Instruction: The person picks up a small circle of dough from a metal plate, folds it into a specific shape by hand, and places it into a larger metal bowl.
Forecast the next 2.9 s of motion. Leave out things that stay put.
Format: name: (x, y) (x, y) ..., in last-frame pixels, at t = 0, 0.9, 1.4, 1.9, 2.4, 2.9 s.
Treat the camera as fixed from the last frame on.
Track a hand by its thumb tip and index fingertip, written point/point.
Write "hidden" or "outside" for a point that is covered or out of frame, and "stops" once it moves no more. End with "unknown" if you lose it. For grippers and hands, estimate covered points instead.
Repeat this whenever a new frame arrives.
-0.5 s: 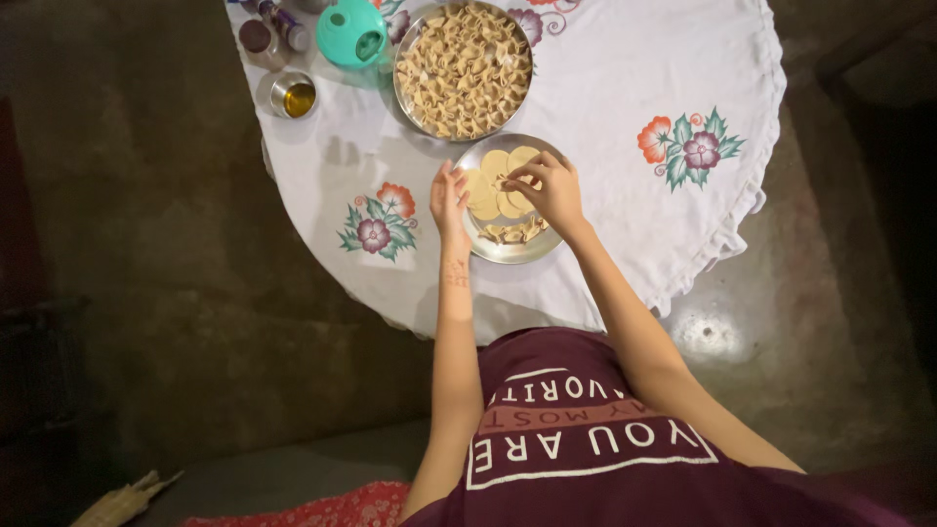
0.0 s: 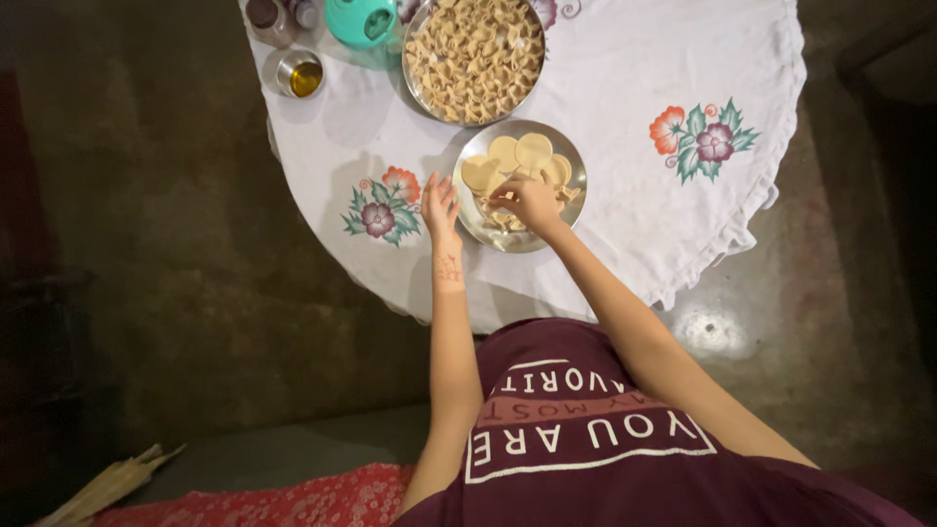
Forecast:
left hand: (433, 182)/(436, 174) (447, 183)/(452, 175) (477, 169)/(475, 153) (481, 169)/(474, 163) stops
right hand: (492, 204)/(496, 198) (493, 216)/(482, 211) (509, 205)/(500, 193) (521, 221)/(516, 193) (534, 224)/(516, 194) (530, 218)/(516, 199)

